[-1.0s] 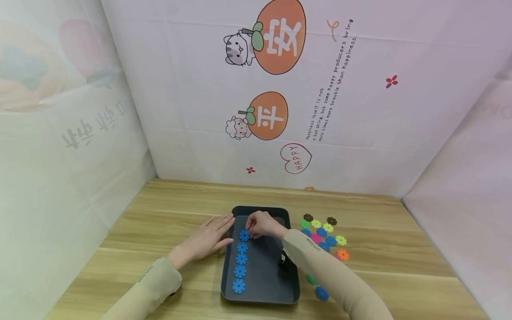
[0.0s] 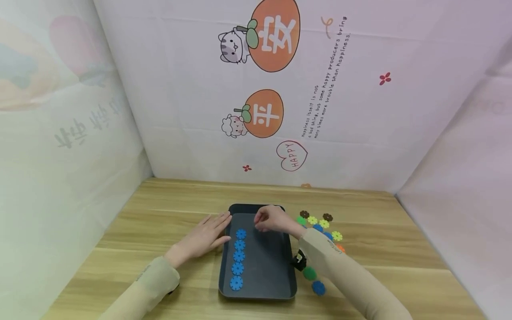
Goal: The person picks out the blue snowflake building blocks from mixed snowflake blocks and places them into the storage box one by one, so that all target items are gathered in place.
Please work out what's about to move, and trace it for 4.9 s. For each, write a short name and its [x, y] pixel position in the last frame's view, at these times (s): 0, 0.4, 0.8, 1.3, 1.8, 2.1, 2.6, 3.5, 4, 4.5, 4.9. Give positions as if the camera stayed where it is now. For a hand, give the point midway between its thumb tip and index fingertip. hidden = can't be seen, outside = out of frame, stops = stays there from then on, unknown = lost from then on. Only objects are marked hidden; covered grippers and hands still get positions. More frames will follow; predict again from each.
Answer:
blue snowflake block: [318, 288] [318, 288] [318, 288] [318, 288] [319, 287] [318, 287] [320, 289] [283, 268] [262, 275] [258, 280] [258, 282]
right hand: [261, 226] [282, 231] [307, 245] [328, 282] [325, 290] [326, 290] [329, 288] [293, 265] [271, 271] [267, 277] [266, 279]

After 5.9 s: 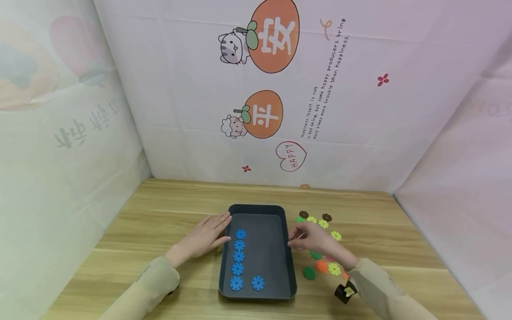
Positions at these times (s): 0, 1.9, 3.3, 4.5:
blue snowflake block: hidden [327, 236] [292, 239] [259, 266]
right hand: [295, 243] [334, 238] [301, 236] [267, 263]

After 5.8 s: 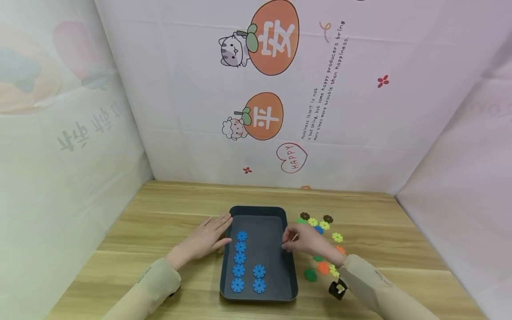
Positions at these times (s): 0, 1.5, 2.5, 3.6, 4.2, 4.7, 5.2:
blue snowflake block: hidden [320, 243] [315, 238] [264, 253] [259, 257] stops
right hand: [289, 246] [327, 245] [324, 237] [272, 248] [268, 254] [270, 254] [289, 233]

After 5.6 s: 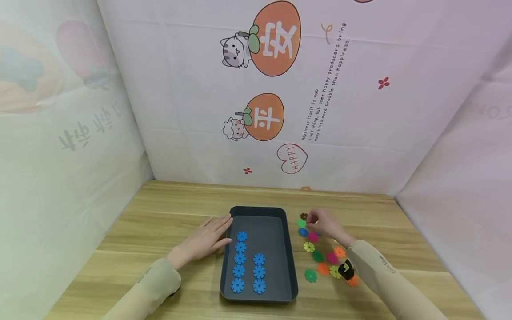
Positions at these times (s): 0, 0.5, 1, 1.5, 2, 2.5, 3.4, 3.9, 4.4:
blue snowflake block: [318, 230] [318, 230] [318, 230] [318, 230] [319, 232] [308, 228] [273, 237] [262, 245] [259, 247]
right hand: [312, 226] [323, 229] [324, 232] [325, 232] [327, 231] [317, 226] [283, 235] [271, 242] [268, 244]

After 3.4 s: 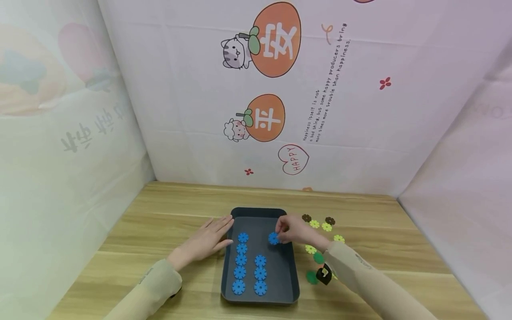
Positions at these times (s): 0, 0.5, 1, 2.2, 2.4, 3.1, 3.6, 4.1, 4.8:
blue snowflake block: [274, 238] [263, 246] [260, 248] stops
blue snowflake block: [304, 233] [304, 233] [304, 233] [304, 233] [304, 233] [304, 233] [303, 233] [299, 225] [269, 231]
right hand: [284, 236] [272, 244] [269, 245] [301, 224] [308, 226] [312, 235] [311, 231] [308, 222] [279, 227]

